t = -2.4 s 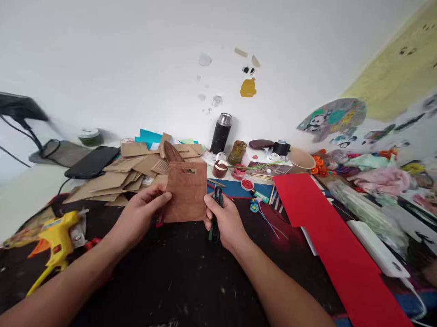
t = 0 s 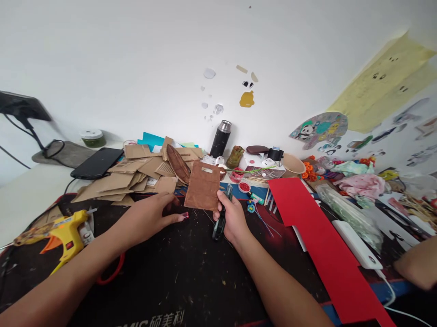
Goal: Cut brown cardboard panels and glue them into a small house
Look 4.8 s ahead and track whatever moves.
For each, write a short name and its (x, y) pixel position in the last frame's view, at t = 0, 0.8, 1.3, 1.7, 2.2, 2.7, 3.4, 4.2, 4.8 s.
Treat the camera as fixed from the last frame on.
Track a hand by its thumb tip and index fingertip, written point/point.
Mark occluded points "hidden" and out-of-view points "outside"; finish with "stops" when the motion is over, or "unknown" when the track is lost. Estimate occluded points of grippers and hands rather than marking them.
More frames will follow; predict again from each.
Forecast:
brown cardboard panel with slot: (203, 186) (186, 218) (191, 217) (196, 224) (199, 227) (200, 216) (199, 215) (199, 207) (197, 208)
green and black utility knife: (222, 214) (218, 215) (221, 219) (227, 221) (238, 218) (232, 229) (223, 232) stops
pink blade case: (180, 217) (156, 202) stops
clear plastic ruler: hidden hidden (222, 230) (228, 230) (235, 229) (219, 228) (206, 236) (207, 231) (202, 229)
left hand: (183, 217)/(177, 210) (166, 198)/(163, 198) (179, 235)/(182, 222) (185, 225)/(186, 221) (186, 219)/(188, 210) (194, 240)/(202, 220) (193, 244)/(196, 229) (186, 233)/(197, 229) (176, 251)/(197, 236)
right hand: (218, 190)/(221, 199) (202, 216)/(206, 220) (212, 228)/(218, 214) (220, 229)/(227, 221) (229, 223)/(235, 224) (220, 237)/(225, 235) (212, 241)/(216, 233) stops

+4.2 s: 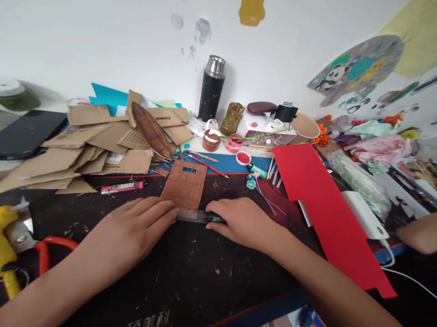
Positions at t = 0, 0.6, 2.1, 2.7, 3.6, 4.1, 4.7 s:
left hand: (166, 225)/(182, 216) (157, 244)/(184, 223) (166, 237)/(181, 218) (165, 241)/(182, 220) (172, 242)/(186, 217) (166, 238)/(189, 215) (167, 237)/(185, 216)

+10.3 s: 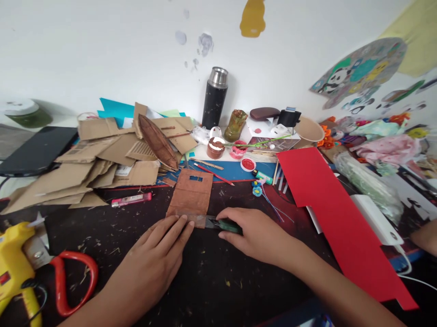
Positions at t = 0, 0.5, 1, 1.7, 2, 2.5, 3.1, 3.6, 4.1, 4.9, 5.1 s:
green and black utility knife: (229, 227) (227, 226) (227, 227) (226, 228) (232, 225) (224, 224) (240, 241) (217, 224) (211, 217) (203, 216) (203, 216)
right hand: (221, 236)/(216, 223) (224, 231)/(217, 219) (226, 231)/(219, 221) (225, 232)/(219, 222) (224, 234)/(217, 225) (212, 233)/(219, 240) (224, 233)/(209, 230) (209, 237)/(197, 228) (212, 224)/(200, 211) stops

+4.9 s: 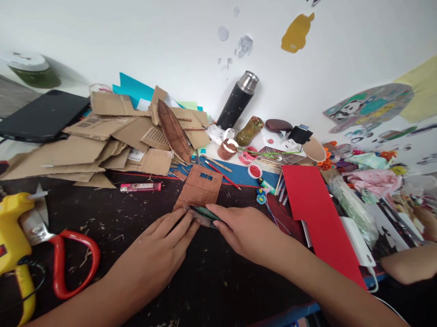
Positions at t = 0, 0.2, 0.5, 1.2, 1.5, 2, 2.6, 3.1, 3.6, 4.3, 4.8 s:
green and black utility knife: (210, 215) (210, 215) (203, 213) (200, 211) (202, 210) (201, 211) (204, 210) (204, 211) (206, 211) (208, 211) (203, 211)
right hand: (217, 224)/(206, 209) (217, 223)/(206, 208) (223, 226)/(207, 205) (220, 225)/(204, 205) (226, 221)/(212, 210) (224, 224)/(206, 205) (226, 221)/(211, 209) (228, 224)/(211, 209) (224, 221)/(210, 208) stops

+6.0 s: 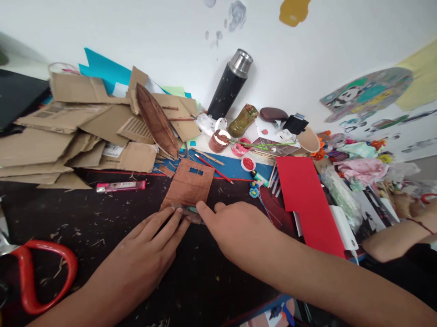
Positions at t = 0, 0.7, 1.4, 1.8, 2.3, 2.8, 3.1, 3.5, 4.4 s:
right hand: (216, 223)/(199, 204) (221, 220)/(204, 204) (225, 222)/(207, 207) (222, 220)/(207, 207) (222, 221)/(205, 206) (225, 223)/(204, 204) (223, 223)/(203, 204) (219, 223)/(202, 204) (225, 222)/(206, 205)

